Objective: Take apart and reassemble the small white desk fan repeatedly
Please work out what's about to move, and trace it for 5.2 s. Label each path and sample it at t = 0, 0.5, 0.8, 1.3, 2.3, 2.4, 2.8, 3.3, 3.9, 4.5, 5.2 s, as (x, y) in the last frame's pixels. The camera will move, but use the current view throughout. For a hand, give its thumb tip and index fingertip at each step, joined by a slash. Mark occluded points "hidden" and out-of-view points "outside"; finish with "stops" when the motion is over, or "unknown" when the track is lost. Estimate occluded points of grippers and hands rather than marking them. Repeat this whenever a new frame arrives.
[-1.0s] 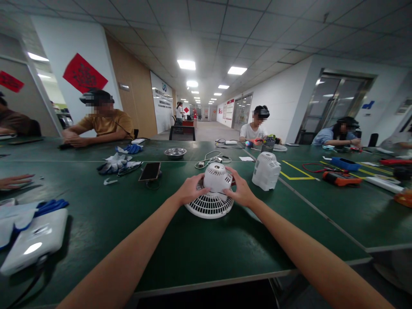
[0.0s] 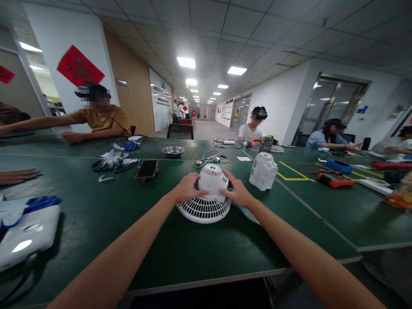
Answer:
white round fan grille with motor: (203, 205) (203, 206) (203, 207) (203, 206) (207, 204) (207, 204) (206, 204) (206, 204) (207, 195) (207, 180) (207, 183)
white vented motor cover: (212, 179) (213, 180) (213, 180) (212, 180) (211, 180) (210, 180) (211, 181) (211, 182) (214, 176) (222, 167) (219, 180)
right hand: (220, 191)/(221, 170) (219, 193)/(218, 173) (217, 194)/(219, 174) (213, 191)/(218, 178) (221, 196)/(219, 169) (221, 197)/(219, 169) (220, 197)/(218, 170) (218, 199)/(217, 169) (227, 185)/(225, 169) (223, 182)/(229, 166) (222, 181)/(217, 180)

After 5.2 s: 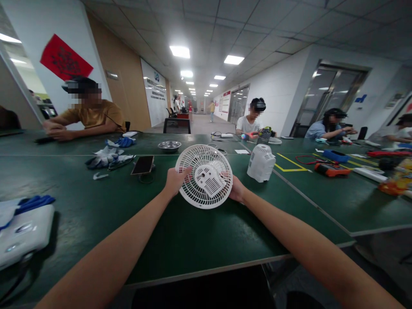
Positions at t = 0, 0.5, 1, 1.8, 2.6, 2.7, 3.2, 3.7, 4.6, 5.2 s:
white vented motor cover: (216, 173) (237, 171) (239, 172) (239, 172) (255, 173) (255, 173) (256, 175) hidden hidden hidden
white vented motor cover: hidden hidden hidden hidden hidden hidden (268, 150) (266, 147) (230, 170) (227, 169)
stack of white motor covers: (261, 163) (261, 163) (260, 160) (262, 149) (262, 157) (262, 158) (262, 162) (258, 165) stops
right hand: (219, 174)/(214, 174) (239, 176)/(241, 164) (254, 171)/(269, 163) (252, 160)/(268, 156) (258, 164)/(272, 158) (258, 164)/(272, 160) (263, 159)/(277, 154) (263, 159)/(278, 150) (229, 179)/(236, 172) (216, 176)/(208, 183)

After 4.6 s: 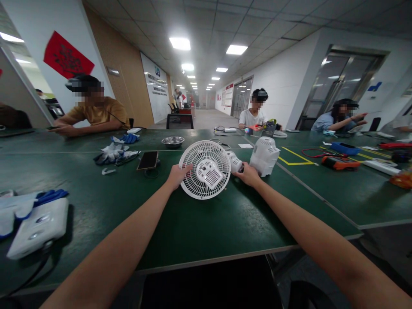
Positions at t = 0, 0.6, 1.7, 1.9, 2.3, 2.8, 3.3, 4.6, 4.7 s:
white round fan grille with motor: (205, 170) (205, 170) (203, 184) (204, 184) (205, 184) (205, 184) (205, 188) (205, 195) (205, 195)
white vented motor cover: (234, 163) (231, 161) (231, 161) (231, 161) (230, 162) (228, 159) (211, 166) (212, 170) (212, 170)
left hand: (193, 165)/(192, 166) (193, 165)/(192, 167) (188, 162)/(194, 168) (192, 167)/(194, 167) (192, 166)/(193, 167) (192, 166)/(193, 167) (192, 166)/(193, 167) (209, 182)/(208, 168) (209, 181)/(208, 168)
right hand: (233, 173)/(240, 165) (220, 169)/(213, 176) (218, 186)/(222, 164) (223, 176)/(224, 160) (231, 173)/(234, 156) (238, 158)/(232, 161) (219, 177)/(221, 155) (218, 181)/(218, 161) (218, 181)/(218, 161)

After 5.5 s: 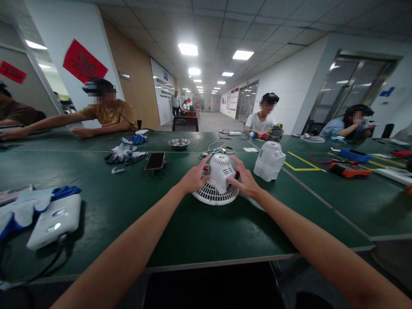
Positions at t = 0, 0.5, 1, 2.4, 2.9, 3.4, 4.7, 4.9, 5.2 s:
white round fan grille with motor: (216, 191) (218, 193) (217, 193) (218, 170) (213, 172) stops
white vented motor cover: (221, 171) (220, 170) (221, 172) (231, 156) (225, 170) (229, 167) (247, 171) stops
stack of white motor covers: (269, 161) (269, 161) (269, 161) (269, 161) (269, 161) (269, 161) (267, 155) (273, 150) (253, 153)
left hand: (212, 178)/(211, 155) (218, 186)/(216, 155) (218, 187)/(216, 158) (188, 157)/(197, 163) (201, 164)/(200, 167) (202, 166)/(200, 167) (200, 167)/(199, 170) stops
right hand: (227, 180)/(230, 159) (230, 184)/(228, 158) (229, 186)/(226, 160) (234, 168)/(239, 157) (231, 171)/(223, 174) (235, 168)/(241, 160) (260, 165)/(273, 162) (263, 158)/(275, 156) (249, 164)/(260, 158)

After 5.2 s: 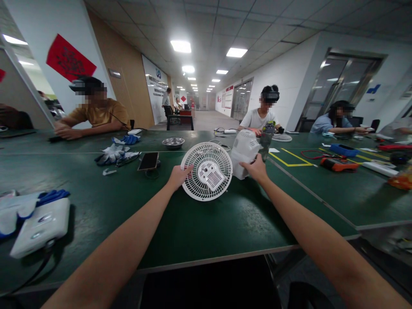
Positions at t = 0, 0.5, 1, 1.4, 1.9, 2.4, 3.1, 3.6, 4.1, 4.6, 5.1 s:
white vented motor cover: (240, 172) (248, 168) (247, 169) (262, 167) hidden hidden hidden hidden hidden hidden hidden
white vented motor cover: hidden hidden hidden hidden (276, 144) (275, 144) (276, 140) (236, 161) (235, 165) stops
stack of white motor covers: (245, 150) (255, 151) (253, 152) (268, 151) (268, 156) stops
right hand: (242, 161)/(253, 155) (254, 159)/(265, 153) (251, 161)/(261, 156) (264, 159)/(278, 156) (269, 154)/(283, 149) (270, 153)/(285, 147) (268, 152)/(288, 142) (233, 168)/(241, 162) (237, 165)/(243, 160) (237, 168)/(241, 174) (226, 174)/(224, 176)

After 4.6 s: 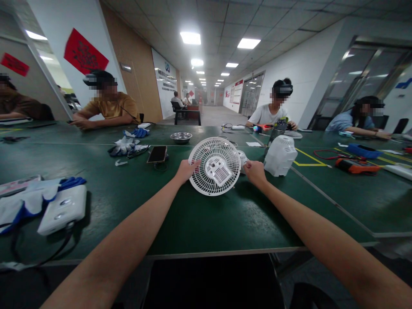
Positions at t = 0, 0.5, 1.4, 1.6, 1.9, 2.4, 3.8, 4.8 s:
white round fan grille with motor: (214, 167) (214, 166) (218, 166) (222, 163) (224, 163) (217, 163) (212, 173) (208, 171)
left hand: (201, 160)/(201, 164) (201, 160)/(201, 163) (204, 157)/(204, 161) (204, 155)/(204, 159) (203, 154)/(205, 159) (189, 148)/(202, 154) (197, 154)/(194, 163) (193, 158)/(191, 161)
right hand: (245, 164)/(250, 170) (234, 170)/(232, 172) (233, 169)/(226, 170) (237, 167)/(227, 167) (238, 163)/(228, 163) (232, 161)/(231, 156) (225, 175)/(227, 162) (240, 168)/(245, 152)

